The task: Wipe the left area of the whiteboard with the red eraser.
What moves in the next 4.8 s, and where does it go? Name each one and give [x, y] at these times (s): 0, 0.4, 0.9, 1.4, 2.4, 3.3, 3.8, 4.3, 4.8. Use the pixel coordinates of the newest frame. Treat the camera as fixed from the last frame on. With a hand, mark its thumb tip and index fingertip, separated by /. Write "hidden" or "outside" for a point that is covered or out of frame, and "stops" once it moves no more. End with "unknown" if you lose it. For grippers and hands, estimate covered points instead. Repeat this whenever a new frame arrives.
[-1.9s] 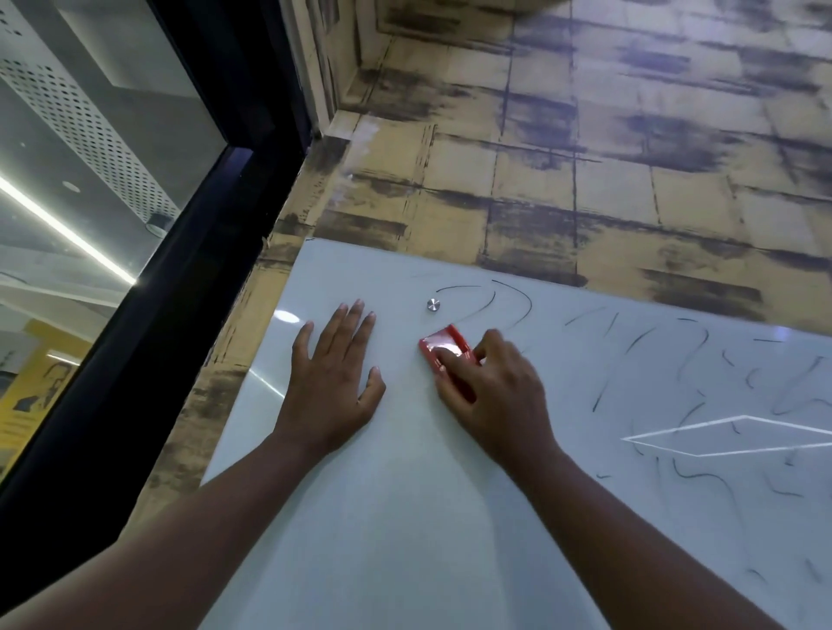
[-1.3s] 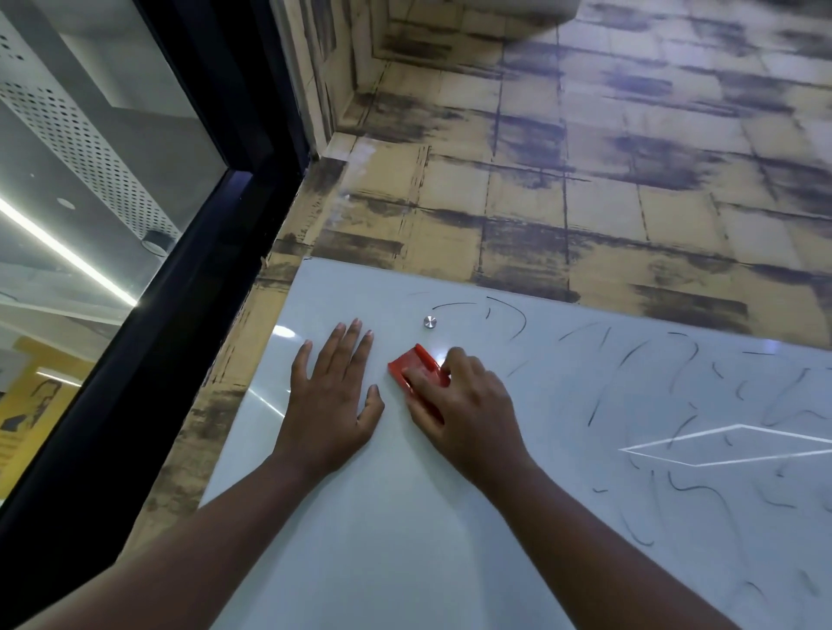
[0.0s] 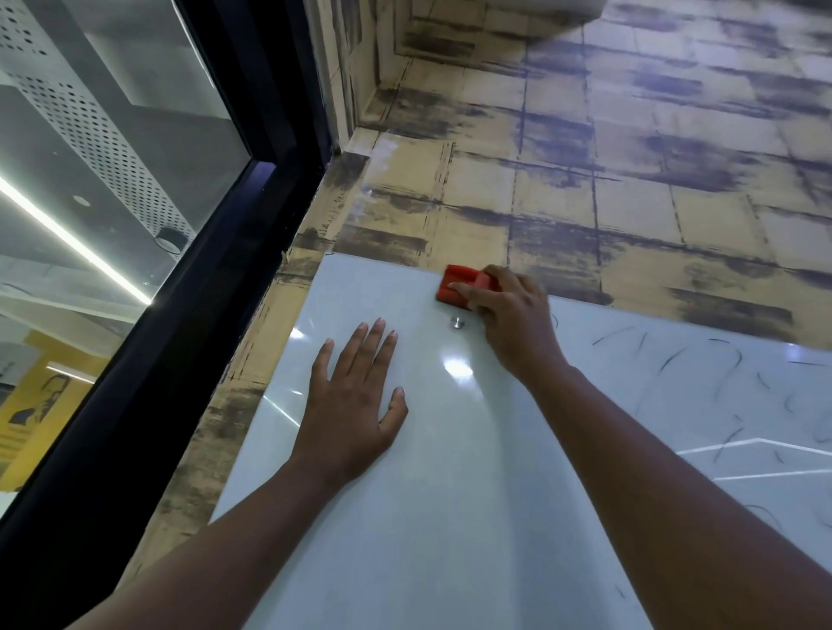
red whiteboard eraser: [468, 288] [581, 311] [572, 372] [656, 327] [661, 410] [727, 488] [634, 562] outside outside
left hand: [394, 387]/[386, 332] [393, 387]/[386, 334] [503, 400]/[491, 348] [501, 411]/[500, 357] [501, 424]/[494, 374] [513, 461]/[496, 398] [504, 513]/[493, 443] [503, 578]/[488, 500] outside/[484, 565]
right hand: [476, 301]/[459, 284] [589, 326]/[578, 306] [595, 390]/[564, 366] [658, 339]/[644, 314] [670, 438]/[681, 392] [698, 501]/[731, 464] [635, 582]/[640, 530] outside outside

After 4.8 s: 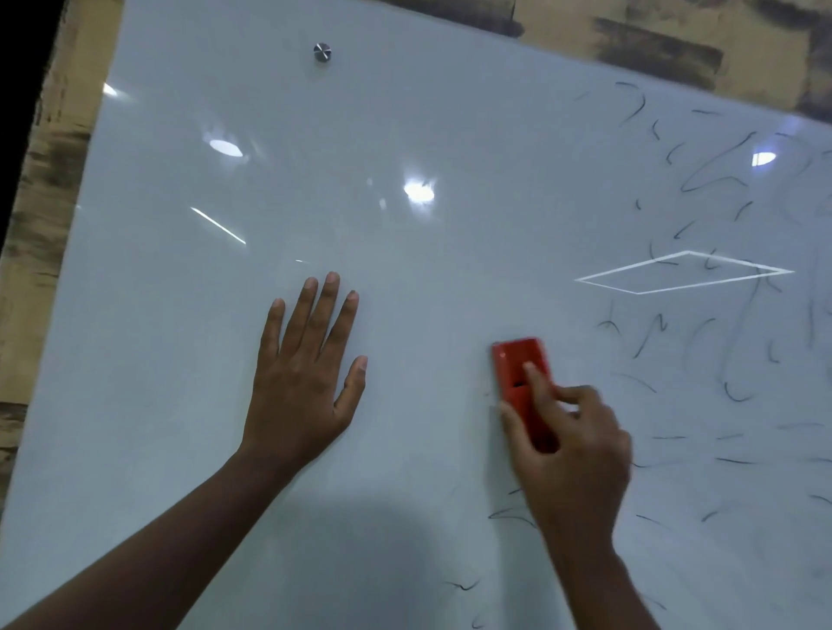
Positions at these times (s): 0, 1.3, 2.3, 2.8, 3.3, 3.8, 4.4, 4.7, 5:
red whiteboard eraser: [526, 391] [479, 453] [467, 614] [516, 573] outside outside outside outside outside
left hand: [353, 353]/[340, 292] [342, 407]/[330, 347] [329, 508]/[316, 447] [328, 513]/[316, 453] [329, 519]/[317, 458] [325, 527]/[314, 467] [323, 582]/[312, 520] [315, 619]/[307, 558] [314, 628]/[306, 567]
right hand: [512, 407]/[537, 369] [444, 480]/[478, 429] outside/[463, 584] [497, 575]/[546, 534] outside outside outside outside outside

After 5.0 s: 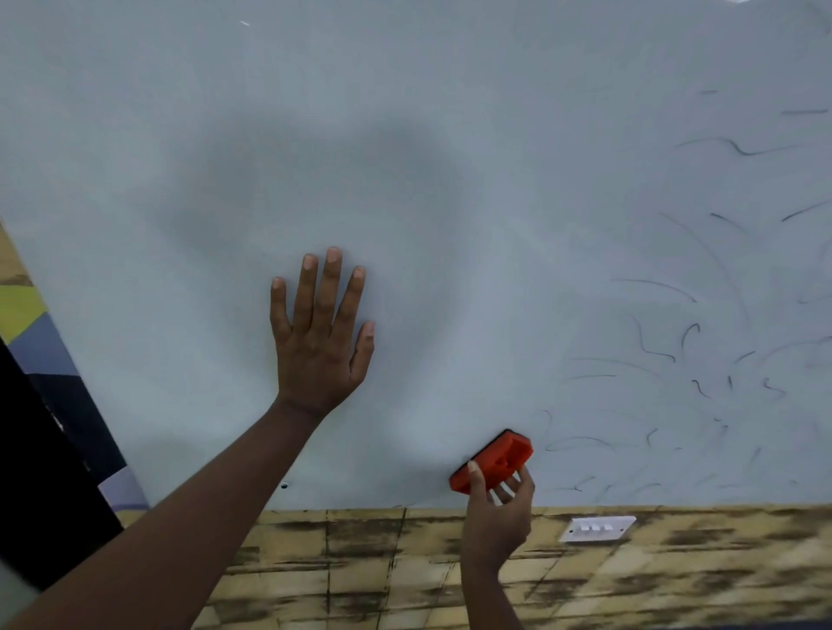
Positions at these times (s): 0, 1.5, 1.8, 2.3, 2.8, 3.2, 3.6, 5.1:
red whiteboard eraser: [491, 461] [456, 501] [513, 430] [407, 474] [533, 404] [553, 490] [582, 502] [650, 444]
left hand: [362, 315]/[346, 264] [365, 366]/[353, 318] [370, 381]/[351, 333] [366, 407]/[346, 359] [426, 379]/[429, 340] [465, 420]/[458, 374] [485, 414]/[468, 375] [504, 345]/[494, 306]
right hand: [471, 467]/[513, 463] [462, 491]/[469, 498] [515, 423]/[550, 425] [410, 496]/[411, 448] [511, 414]/[570, 396] [563, 479]/[573, 489] [585, 489]/[579, 497] [650, 449]/[663, 452]

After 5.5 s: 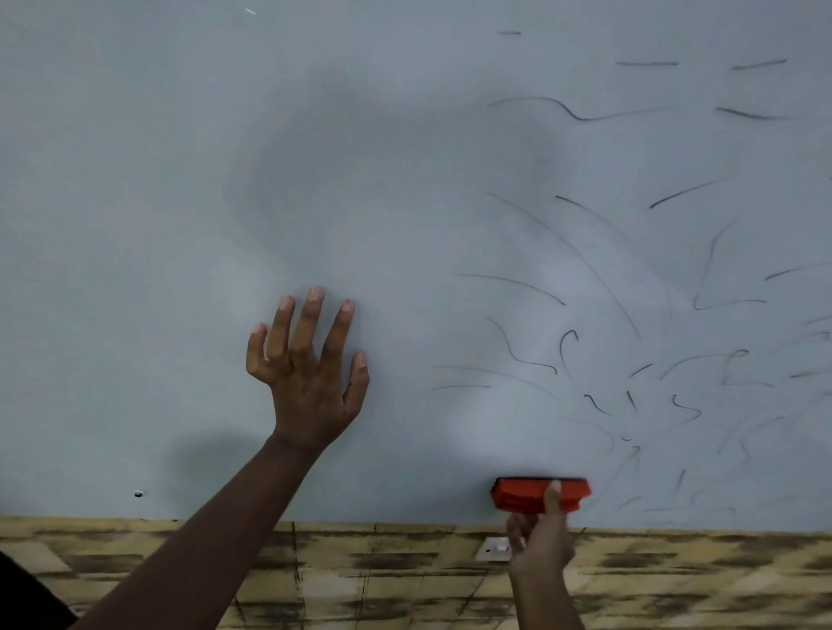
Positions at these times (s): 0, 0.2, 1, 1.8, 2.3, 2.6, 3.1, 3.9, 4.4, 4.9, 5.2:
red whiteboard eraser: [541, 494] [558, 423] [543, 311] [597, 234] [488, 247] [604, 116] [543, 73] outside outside outside outside
left hand: [352, 347]/[337, 299] [351, 349]/[334, 300] [355, 353]/[335, 306] [319, 288]/[282, 232] [308, 220]/[295, 160] [309, 222]/[294, 164] [310, 225]/[296, 161] outside outside outside unknown
right hand: [559, 480]/[555, 490] [546, 421]/[594, 420] [506, 332]/[577, 284] [559, 251]/[639, 187] [477, 270]/[514, 206] [567, 153]/[646, 79] [537, 107]/[597, 13] [505, 26]/outside outside outside outside

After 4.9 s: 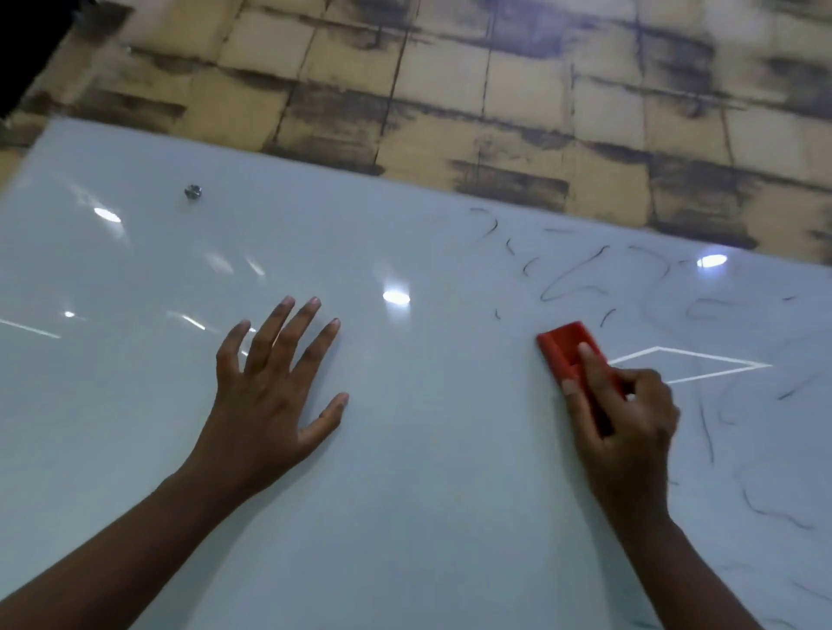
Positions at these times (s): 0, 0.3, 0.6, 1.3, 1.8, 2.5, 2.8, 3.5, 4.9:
red whiteboard eraser: [581, 369] [501, 392] [506, 345] [477, 259] [481, 218] [657, 256] [583, 273] [669, 305] [706, 466]
left hand: [334, 388]/[323, 320] [354, 345]/[341, 277] [374, 321]/[367, 256] [388, 279]/[380, 230] [385, 279]/[378, 227] [397, 284]/[383, 232] [484, 311]/[470, 255] [494, 342]/[485, 288] [539, 446]/[533, 386]
right hand: [577, 385]/[592, 346] [494, 417]/[504, 374] [512, 363]/[516, 321] [482, 272]/[499, 235] [468, 225]/[499, 196] [647, 255]/[675, 248] [571, 284]/[601, 249] [644, 315]/[667, 285] [704, 492]/[714, 446]

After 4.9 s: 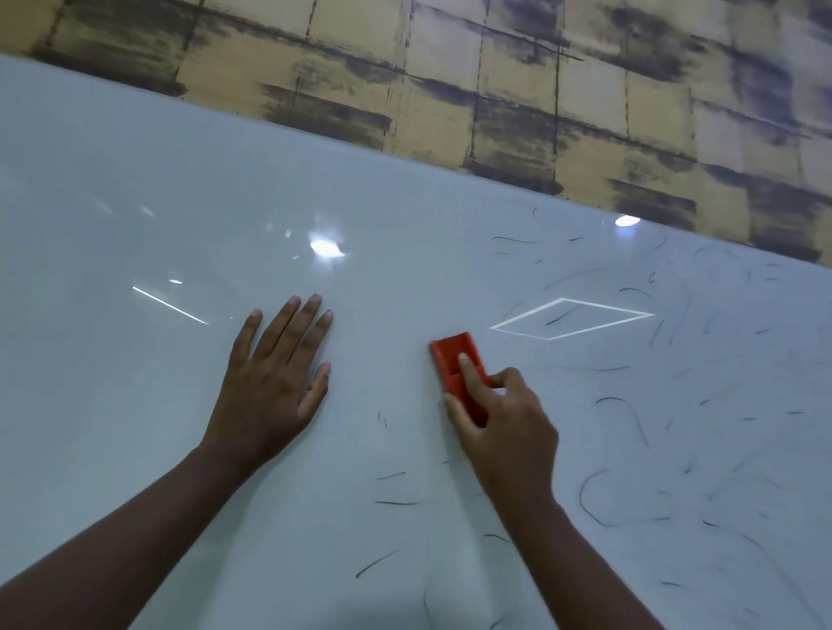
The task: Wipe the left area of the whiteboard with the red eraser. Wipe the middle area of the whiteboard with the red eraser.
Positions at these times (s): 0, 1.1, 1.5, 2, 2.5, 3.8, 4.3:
red whiteboard eraser: [463, 375] [508, 494] [371, 566] [490, 559] outside outside outside
left hand: [318, 362]/[317, 309] [283, 460]/[278, 402] [279, 481]/[272, 421] [256, 558]/[249, 494] [251, 601]/[241, 532] outside/[232, 572] outside/[229, 625]
right hand: [457, 397]/[472, 360] [491, 508]/[537, 471] [357, 610]/[395, 535] [469, 590]/[520, 544] outside outside outside

